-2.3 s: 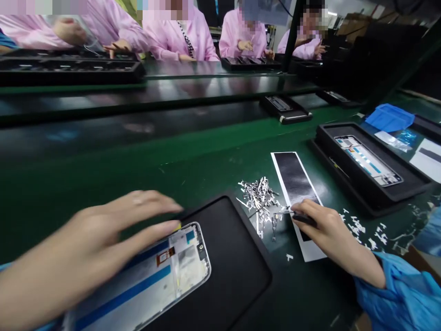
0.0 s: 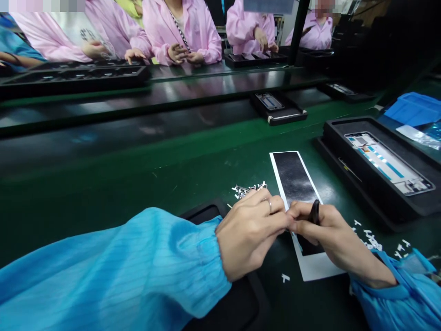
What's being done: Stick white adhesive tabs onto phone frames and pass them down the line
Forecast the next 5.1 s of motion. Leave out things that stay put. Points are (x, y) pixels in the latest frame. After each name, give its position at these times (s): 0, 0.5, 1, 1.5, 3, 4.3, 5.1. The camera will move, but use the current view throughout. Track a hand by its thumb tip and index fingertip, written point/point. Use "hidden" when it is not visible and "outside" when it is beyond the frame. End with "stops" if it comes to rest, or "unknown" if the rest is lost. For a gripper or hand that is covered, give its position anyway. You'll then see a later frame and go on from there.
black tweezers: (314, 214) (320, 215) (320, 217) (323, 209) hidden (394, 271) (397, 269)
small black flex cable: (289, 222) (288, 231) (288, 224) (273, 203) (312, 268) hidden hidden
left hand: (283, 223)/(291, 232) (287, 232)/(281, 237) (290, 219)/(282, 233) (274, 212)/(272, 232) (337, 287)/(320, 307) (315, 271)/(311, 279) (317, 274)/(319, 275)
right hand: (281, 222)/(289, 233) (287, 224)/(290, 235) (287, 215)/(291, 230) (290, 213)/(295, 227) (351, 289)/(328, 271) (355, 259)/(352, 257) (359, 255)/(357, 253)

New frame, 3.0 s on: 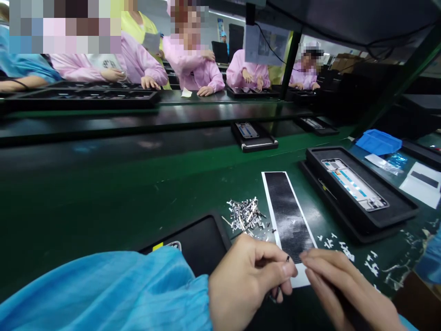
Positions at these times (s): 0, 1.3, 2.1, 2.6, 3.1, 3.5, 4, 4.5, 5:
black tweezers: hidden (359, 275) (362, 273) (377, 276) (364, 268) (363, 270) (364, 269) (367, 271) (373, 272)
small black flex cable: (287, 261) hidden hidden hidden (303, 261) (303, 261) (303, 262) (305, 261) hidden
left hand: (301, 271)/(292, 294) (296, 277)/(293, 288) (299, 282)/(302, 284) (302, 269)/(304, 287) (296, 263)/(308, 271) (294, 265)/(307, 272) (296, 265)/(308, 275) (307, 267)/(311, 277) (304, 259)/(310, 268)
right hand: (316, 279)/(300, 267) (330, 266)/(328, 266) (333, 263)/(333, 262) (349, 262)/(348, 267) (332, 260)/(333, 259) (332, 261)/(331, 256) (330, 264)/(333, 259) (332, 263)/(334, 260) (347, 261)/(349, 261)

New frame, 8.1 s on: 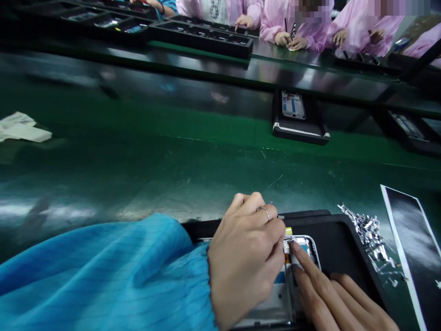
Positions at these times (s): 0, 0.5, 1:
left hand: (279, 231)/(276, 254) (285, 232)/(281, 256) (293, 241)/(293, 240)

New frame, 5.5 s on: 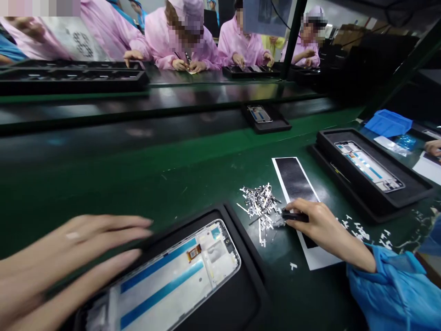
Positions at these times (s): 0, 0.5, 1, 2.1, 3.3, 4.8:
black tweezers: (295, 216) (293, 219) (324, 205) (358, 210) (389, 248) (398, 253)
small black flex cable: hidden hidden hidden (316, 202) hidden (327, 240)
right hand: (290, 218)/(287, 215) (298, 219)/(292, 226) (310, 203)/(310, 211) (320, 212)/(316, 229) (360, 245)/(358, 243) (359, 245)/(360, 241)

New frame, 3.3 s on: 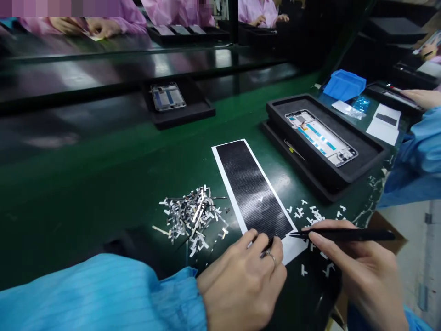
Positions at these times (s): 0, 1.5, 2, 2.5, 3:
black tweezers: (343, 234) (351, 248) (347, 247) (346, 247) (354, 246)
left hand: (277, 266)/(277, 266) (273, 249)/(282, 254) (271, 255)/(279, 257) (272, 253)/(280, 258) (273, 251)/(278, 261)
right hand: (315, 237)/(313, 233) (311, 243)/(311, 239) (311, 245)/(308, 238) (310, 245)/(308, 241) (323, 248)/(321, 240)

